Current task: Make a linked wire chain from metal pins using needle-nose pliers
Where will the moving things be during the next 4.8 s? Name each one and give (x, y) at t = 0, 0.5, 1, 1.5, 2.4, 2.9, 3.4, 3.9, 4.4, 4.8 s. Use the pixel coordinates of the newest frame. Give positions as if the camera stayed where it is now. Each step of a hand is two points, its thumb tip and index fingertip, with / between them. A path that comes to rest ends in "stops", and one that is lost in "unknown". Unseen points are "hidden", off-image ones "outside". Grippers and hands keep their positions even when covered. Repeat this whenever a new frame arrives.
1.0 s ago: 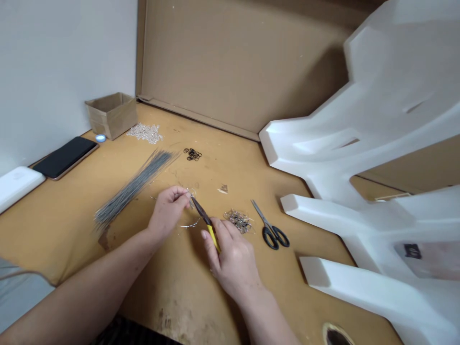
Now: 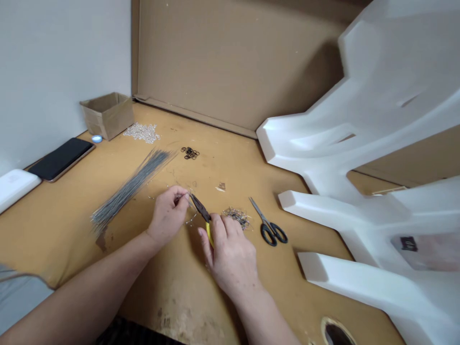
linked wire pin chain: (191, 211) (190, 211) (191, 211) (191, 211) (190, 211) (190, 210) (189, 199) (189, 199) (188, 199) (189, 210)

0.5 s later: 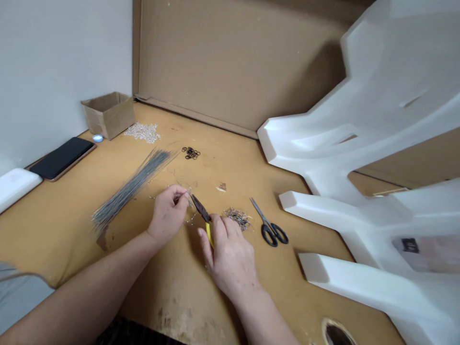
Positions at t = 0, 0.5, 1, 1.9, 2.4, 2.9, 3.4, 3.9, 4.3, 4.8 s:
yellow-handled needle-nose pliers: (208, 219) (210, 219) (208, 219) (207, 219) (208, 219) (209, 220) (209, 222) (210, 222) (210, 219) (223, 212)
linked wire pin chain: (191, 211) (192, 211) (192, 212) (191, 211) (191, 210) (190, 200) (190, 199) (189, 199) (190, 210) (201, 225)
left hand: (188, 194)/(189, 196) (188, 195)/(189, 198) (189, 196)/(190, 199) (188, 195)/(189, 198) (189, 196)/(190, 200) (188, 198)/(191, 204) (188, 200)/(191, 204) (188, 200)/(192, 205) (189, 195)/(191, 200) (200, 220)/(200, 225)
right hand: (201, 228)/(206, 219) (203, 227)/(209, 219) (201, 227)/(209, 218) (201, 226)/(208, 217) (201, 225)/(209, 218) (204, 225)/(210, 219) (207, 226)/(210, 218) (207, 227)/(211, 218) (206, 225)/(207, 217) (215, 220)/(213, 209)

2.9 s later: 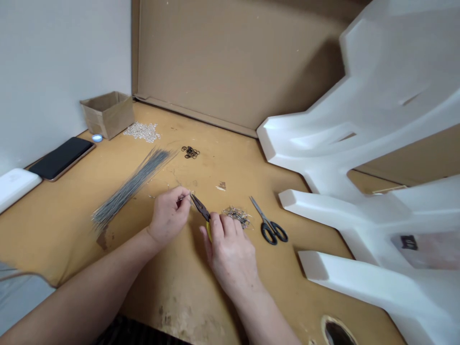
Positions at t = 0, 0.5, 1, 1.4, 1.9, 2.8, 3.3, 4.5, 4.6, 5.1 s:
yellow-handled needle-nose pliers: (208, 218) (209, 221) (209, 221) (209, 218) (222, 210) (214, 217) (222, 210) (223, 210) (223, 210) (218, 213)
linked wire pin chain: (190, 198) (190, 198) (189, 198) (190, 209) (201, 223) (202, 230) (206, 217) stops
left hand: (187, 197)/(190, 203) (188, 199)/(191, 203) (188, 199)/(191, 204) (189, 193)/(190, 198) (200, 219)/(200, 223) (197, 225)/(198, 227) (203, 210)/(194, 222) (207, 217)/(206, 221) (207, 212)/(208, 220) (204, 214)/(203, 220)
right hand: (203, 224)/(210, 217) (206, 225)/(210, 217) (207, 225)/(211, 217) (205, 223)/(206, 216) (214, 219)/(213, 208) (208, 223)/(203, 220) (214, 216)/(212, 210) (214, 215)/(212, 210) (213, 215)/(211, 210) (210, 218)/(206, 213)

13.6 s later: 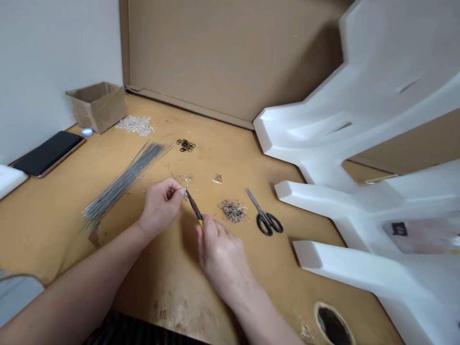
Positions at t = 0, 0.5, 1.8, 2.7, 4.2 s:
yellow-handled needle-nose pliers: (200, 218) (196, 217) (202, 214) (210, 214) (205, 217)
linked wire pin chain: (184, 184) (181, 189) (185, 185) (192, 185) (202, 205)
left hand: (184, 189)/(181, 197) (178, 190)/(174, 197) (184, 186)/(183, 188) (191, 189)/(187, 189) (198, 210)/(202, 206)
right hand: (200, 224)/(196, 221) (194, 223)/(198, 218) (211, 213)/(193, 218) (204, 220)/(210, 215) (206, 215)/(196, 214)

